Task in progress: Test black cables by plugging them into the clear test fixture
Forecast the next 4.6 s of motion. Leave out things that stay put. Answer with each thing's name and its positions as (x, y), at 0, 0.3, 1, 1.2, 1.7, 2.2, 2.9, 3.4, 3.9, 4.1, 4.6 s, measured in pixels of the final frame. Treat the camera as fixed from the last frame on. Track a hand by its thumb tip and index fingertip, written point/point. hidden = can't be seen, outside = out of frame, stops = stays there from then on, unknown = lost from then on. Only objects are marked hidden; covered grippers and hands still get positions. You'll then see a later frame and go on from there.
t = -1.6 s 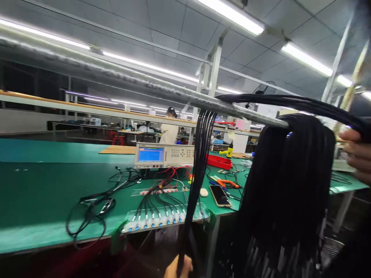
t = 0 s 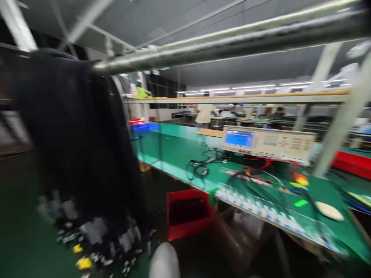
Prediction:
bundle of black cables with blue tips: hidden (114, 167) (106, 164) (89, 179) (97, 192) (101, 195) (99, 199) (103, 194) (112, 193) (132, 178) (127, 180)

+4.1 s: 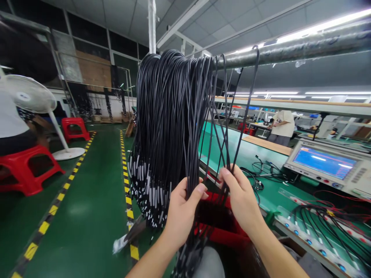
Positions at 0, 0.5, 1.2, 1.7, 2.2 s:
bundle of black cables with blue tips: (223, 162) (221, 163) (220, 163) (214, 171) (227, 135)
left hand: (203, 185)/(202, 181) (200, 184)/(204, 181) (193, 183)/(199, 182) (202, 185)/(198, 190) (191, 117)/(189, 123)
right hand: (220, 169)/(219, 180) (212, 170)/(210, 175) (214, 169)/(213, 179) (196, 174)/(197, 174) (222, 137)/(209, 135)

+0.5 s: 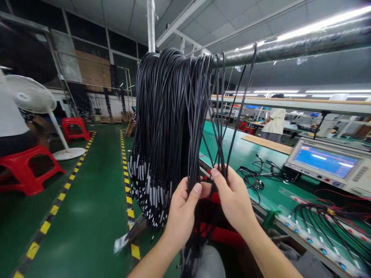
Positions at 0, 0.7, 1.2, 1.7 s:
bundle of black cables with blue tips: (221, 162) (221, 162) (214, 170) (227, 136)
left hand: (200, 184)/(204, 180) (194, 182)/(199, 181) (203, 185)/(198, 189) (191, 116)/(189, 122)
right hand: (213, 169)/(211, 174) (215, 168)/(214, 178) (196, 173)/(197, 173) (223, 136)/(209, 134)

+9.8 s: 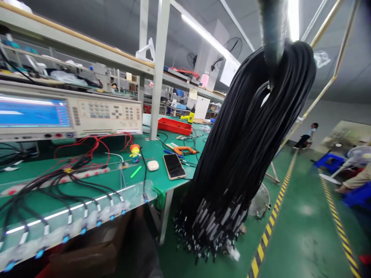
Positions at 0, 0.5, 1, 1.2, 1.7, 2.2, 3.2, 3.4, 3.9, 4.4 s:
black cable with blue tip: hidden hidden hidden hidden (120, 256) (126, 247) stops
black cable with blue tip: hidden hidden hidden hidden hidden hidden (99, 269) (107, 258) (113, 251) (114, 254)

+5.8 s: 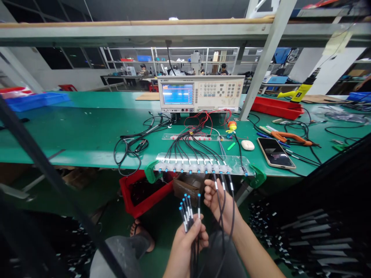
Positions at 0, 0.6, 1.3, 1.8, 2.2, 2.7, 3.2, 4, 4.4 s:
bundle of black cables with blue tips: (190, 216) (184, 217) (184, 215) (182, 216) (181, 214) (177, 215) (177, 215) (172, 217) (171, 217)
black cable with blue tip: hidden (199, 201) (209, 190) stops
black cable with blue tip: hidden hidden hidden hidden (189, 210) (194, 199) (200, 191) stops
black cable with blue tip: hidden hidden hidden hidden hidden hidden hidden (184, 207) (189, 192)
left hand: (202, 218)/(202, 216) (199, 218)/(199, 214) (192, 216)/(196, 209) (194, 218)/(196, 215) (195, 216)/(197, 215) (189, 214)/(192, 211) (186, 214)/(192, 211) (186, 216)/(190, 216) (178, 215)/(186, 211)
right hand: (215, 182)/(206, 184) (201, 192)/(195, 190) (209, 181)/(204, 180) (202, 187)/(194, 189) (189, 202)/(187, 210) (194, 190)/(192, 193) (200, 180)/(197, 183) (181, 199)/(183, 200) (189, 184)/(184, 181)

